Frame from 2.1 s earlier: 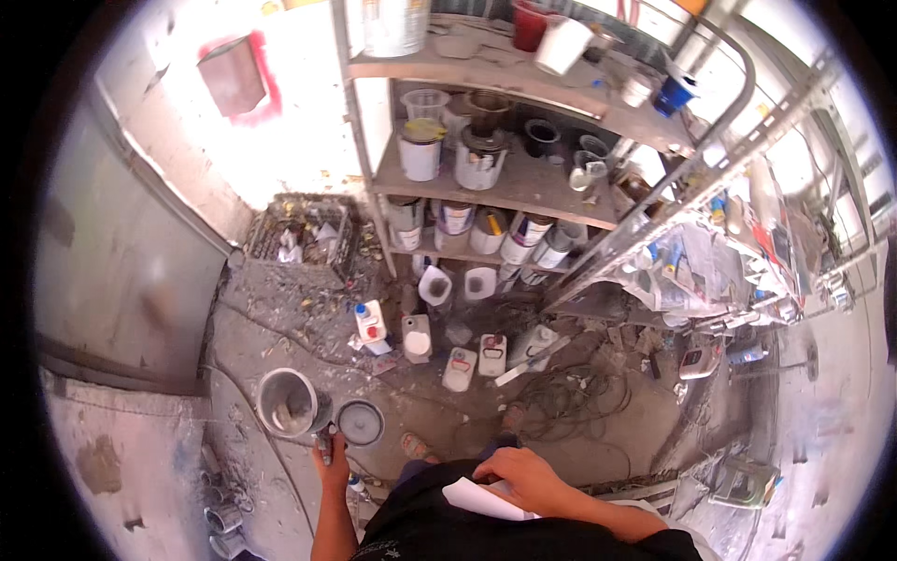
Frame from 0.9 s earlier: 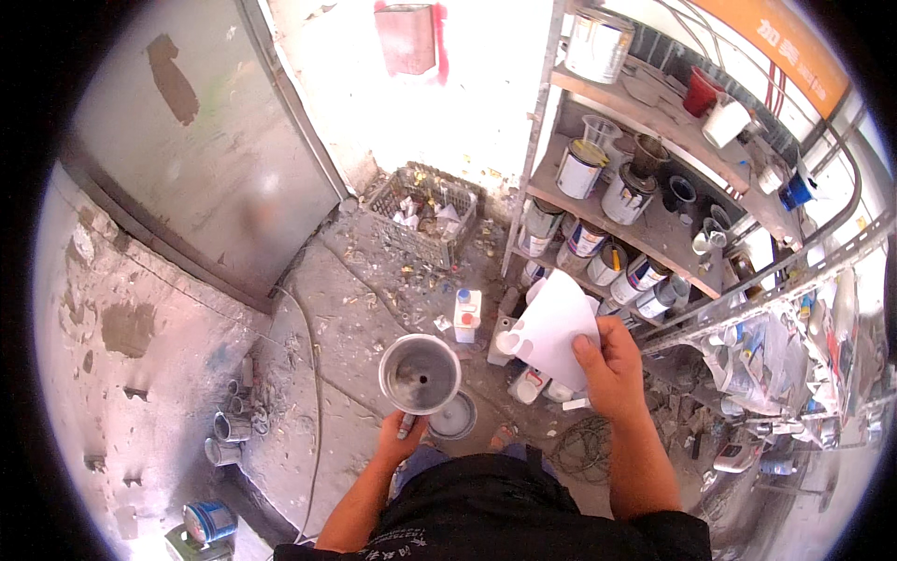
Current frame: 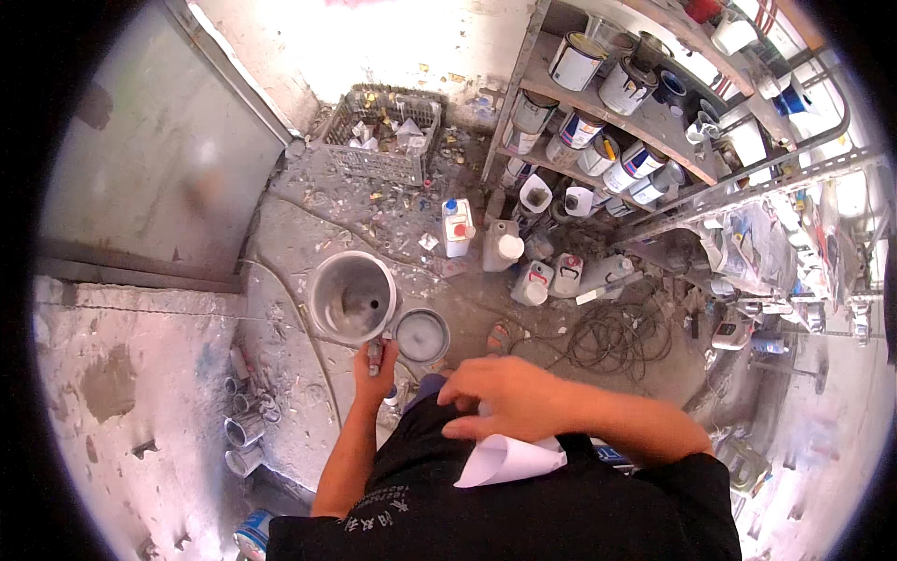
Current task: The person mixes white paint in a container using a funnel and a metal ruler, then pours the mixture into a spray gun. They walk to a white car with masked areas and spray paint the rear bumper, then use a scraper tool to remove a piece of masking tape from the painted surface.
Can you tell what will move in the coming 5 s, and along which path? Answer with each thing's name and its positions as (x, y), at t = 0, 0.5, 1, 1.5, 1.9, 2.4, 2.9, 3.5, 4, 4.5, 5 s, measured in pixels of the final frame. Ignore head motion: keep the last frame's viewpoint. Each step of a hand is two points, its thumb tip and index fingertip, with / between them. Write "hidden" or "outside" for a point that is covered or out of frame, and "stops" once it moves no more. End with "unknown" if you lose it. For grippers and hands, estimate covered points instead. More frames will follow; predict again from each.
spray gun with metal cup and lid: (363, 316) (384, 313) (412, 315) (437, 309) (409, 364) (412, 364) (358, 279) (313, 241) (276, 252) (281, 241) (270, 241)
white paper strainer funnel: (507, 460) (530, 447) (544, 292) (488, 192) (389, 311) (396, 325) (516, 327) (409, 335) (392, 343) stops
left hand: (395, 345)/(389, 345) (408, 345)/(404, 348) (424, 348)/(420, 349) (432, 348)/(426, 343) (427, 355)/(423, 341) (424, 355)/(423, 342) (390, 327)/(386, 326) (361, 289)/(357, 288) (335, 285)/(337, 288) (338, 277)/(337, 276) (327, 278)/(333, 285)
right hand: (456, 431)/(451, 402) (492, 372)/(497, 363) (571, 221)/(560, 251) (514, 306)/(557, 285) (442, 386)/(436, 358) (446, 308)/(432, 267) (529, 273)/(502, 270) (414, 312)/(396, 301) (385, 359)/(375, 314) (365, 365)/(376, 308) (392, 374)/(365, 313)

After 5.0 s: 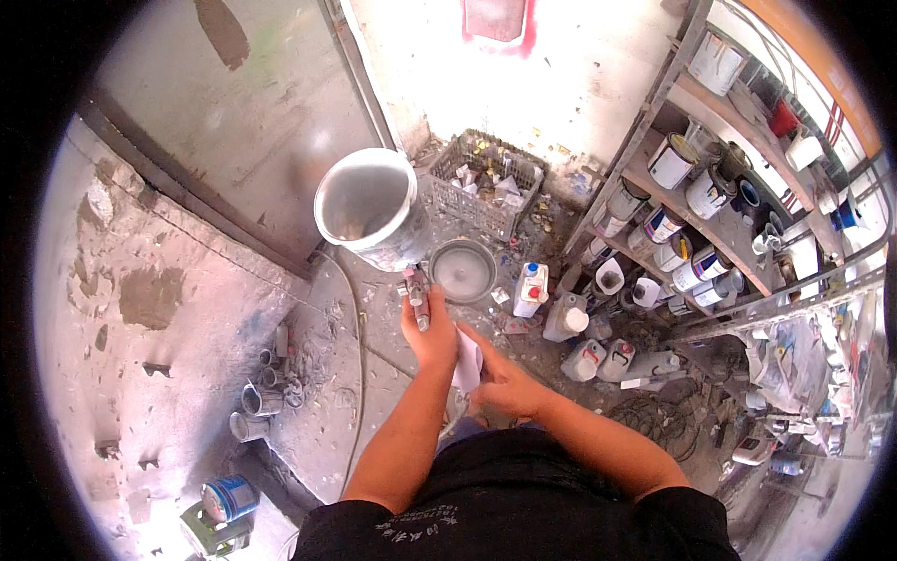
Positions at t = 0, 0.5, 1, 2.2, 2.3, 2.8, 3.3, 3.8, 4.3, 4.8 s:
spray gun with metal cup and lid: (391, 240) (382, 249) (414, 260) (466, 348) (462, 361) (465, 360) (463, 359) (457, 343) (435, 299) (446, 276)
white paper strainer funnel: (467, 360) (492, 350) (510, 348) (471, 279) (471, 288) (476, 285) (476, 280) (457, 283) (411, 252) (413, 245)
left hand: (432, 290)/(434, 297) (421, 297)/(423, 304) (447, 309)/(444, 308) (475, 347)/(472, 338) (476, 347)/(473, 336) (478, 349)/(477, 341) (478, 352)/(476, 335) (474, 331)/(470, 328) (444, 298)/(442, 304) (454, 293)/(450, 294)
right hand: (469, 386)/(459, 329) (492, 347)/(493, 319) (487, 353)/(492, 331) (502, 352)/(491, 314) (505, 347)/(493, 322) (502, 366)/(493, 318) (474, 356)/(476, 308) (631, 337)/(635, 337) (574, 424)/(575, 429) (531, 422)/(531, 424)

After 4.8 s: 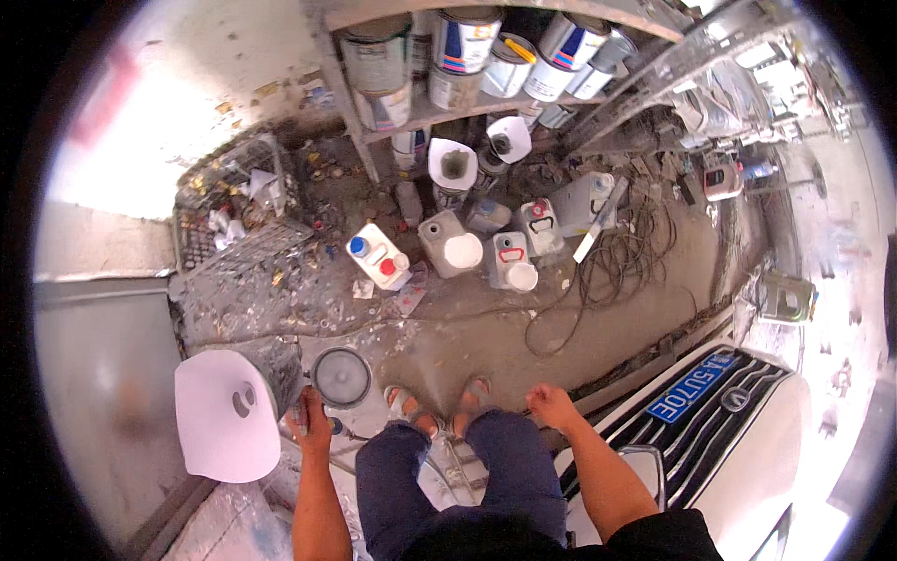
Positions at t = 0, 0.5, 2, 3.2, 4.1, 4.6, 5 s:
spray gun with metal cup and lid: (287, 390) (340, 319) (365, 344) (368, 343) (383, 324) (396, 318) (401, 316)
white paper strainer funnel: (227, 414) (279, 323) (338, 301) (346, 296) (381, 274) (409, 263) (414, 265)
white plastic paint cup: (462, 252) (462, 252) (462, 252) (461, 248) (467, 256) (431, 285) (413, 293)
left hand: (314, 394)/(314, 399) (359, 336)/(360, 338) (377, 335)/(374, 335) (381, 336)/(380, 337) (393, 330)/(391, 329) (405, 329)/(402, 323) (408, 329)/(404, 321)
right hand: (531, 400)/(531, 399) (502, 321)/(499, 323) (465, 278)/(462, 278) (463, 258)/(460, 259) (492, 260)/(488, 261) (470, 276)/(470, 284) (453, 281)/(457, 286)

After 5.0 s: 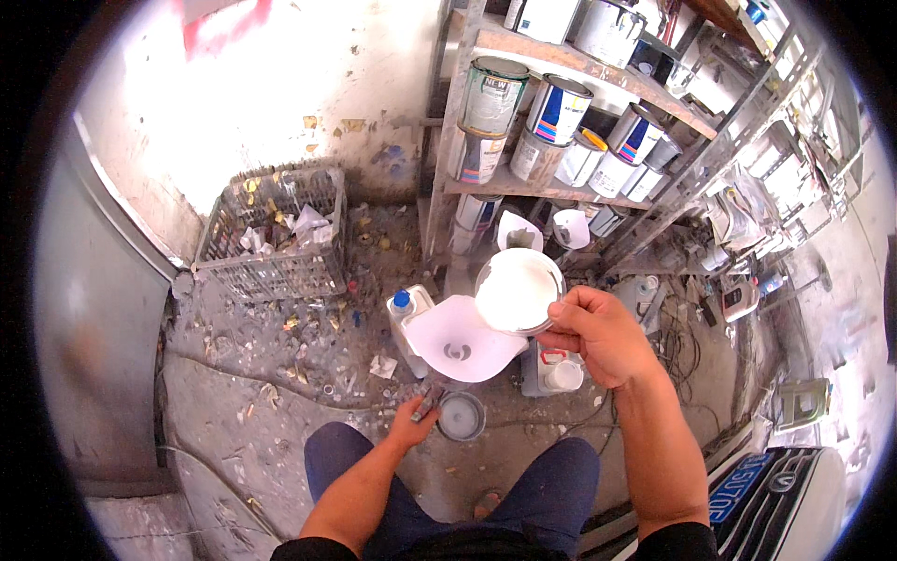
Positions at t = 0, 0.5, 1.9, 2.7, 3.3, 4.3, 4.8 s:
white plastic paint cup: (520, 292) (518, 290) (523, 290) (519, 290) (521, 292) (515, 281) (508, 276)
right hand: (556, 301)/(554, 313) (552, 300)/(554, 312) (557, 311)/(563, 324) (554, 312)/(566, 322) (558, 318)/(570, 320) (550, 320)/(560, 319) (541, 320)/(551, 316)

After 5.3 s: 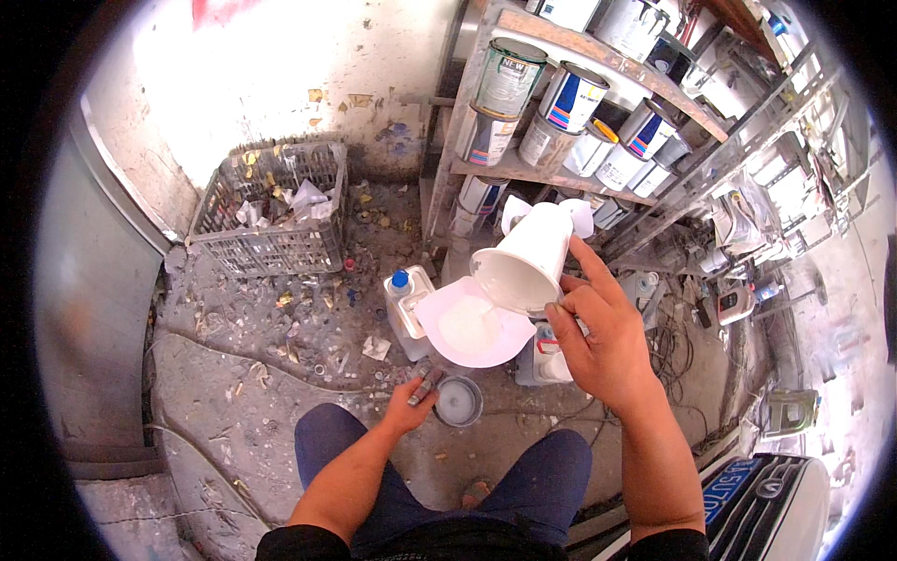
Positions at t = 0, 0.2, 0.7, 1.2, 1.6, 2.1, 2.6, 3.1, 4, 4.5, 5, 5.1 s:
spray gun with metal cup and lid: (426, 383) (426, 382) (426, 384) (424, 385) (426, 385) (422, 388) (406, 395) (389, 405) (386, 415) (399, 406) (422, 392) (424, 392)
white paper strainer funnel: (471, 325) (471, 325) (470, 326) (468, 327) (468, 328) (464, 334) (433, 338) (402, 345) (405, 354) (424, 348) (455, 337) (461, 337)
white plastic paint cup: (524, 261) (529, 263) (537, 267) (541, 256) (535, 257) (542, 253) (557, 281) (521, 316) stops
clear plastic paint cup: (558, 366) (558, 366) (558, 366) (558, 366) (558, 366) (558, 366) (558, 366) (558, 366) (560, 368) (575, 359) (584, 294) (576, 289)
left hand: (436, 393)/(432, 385) (435, 394)/(432, 386) (434, 394)/(429, 388) (433, 394)/(430, 387) (434, 394)/(428, 388) (431, 398)/(426, 391) (421, 399)/(420, 390) (407, 401)/(405, 396) (406, 406)/(404, 403) (421, 402)/(419, 393) (429, 400)/(424, 394) (432, 400)/(428, 393)
right hand: (556, 313)/(566, 312) (558, 314)/(568, 313) (556, 317)/(570, 319) (553, 316)/(567, 318) (554, 292)/(558, 303) (566, 275)/(555, 285) (565, 301)/(555, 303) (527, 331)/(524, 339) (552, 374)/(544, 378) (583, 371)/(578, 372) (610, 311)/(605, 323) (604, 305)/(602, 321)

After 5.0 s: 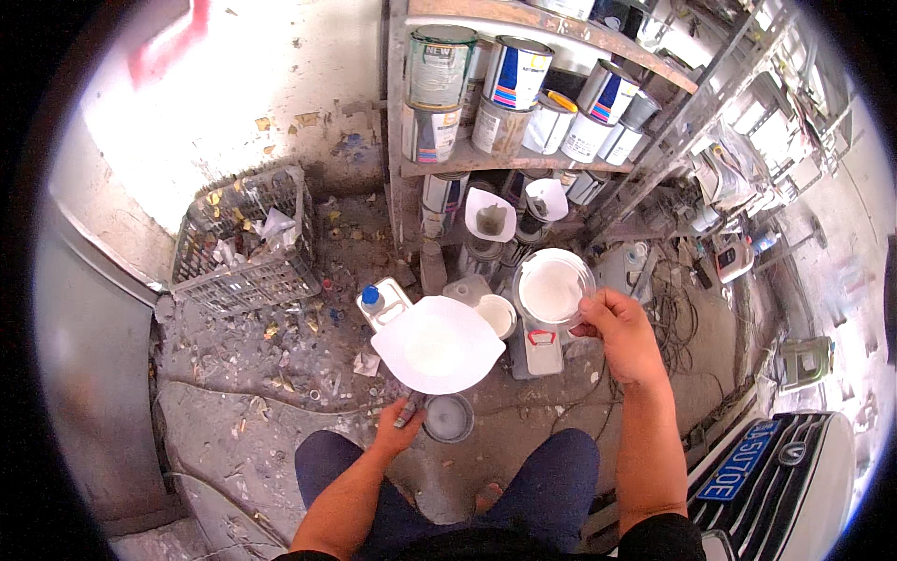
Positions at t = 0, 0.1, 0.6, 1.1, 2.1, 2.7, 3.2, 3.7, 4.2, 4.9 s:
clear plastic paint cup: (552, 288) (538, 286) (473, 310) (444, 320) (421, 303) (418, 298) (417, 302) (426, 303) (432, 299) (433, 297)
right hand: (585, 302)/(581, 316) (574, 299)/(575, 316) (526, 319)/(538, 323) (506, 339)/(523, 337) (498, 367)/(499, 356) (496, 366)/(497, 353) (500, 367)/(501, 355) (506, 368)/(508, 358) stops

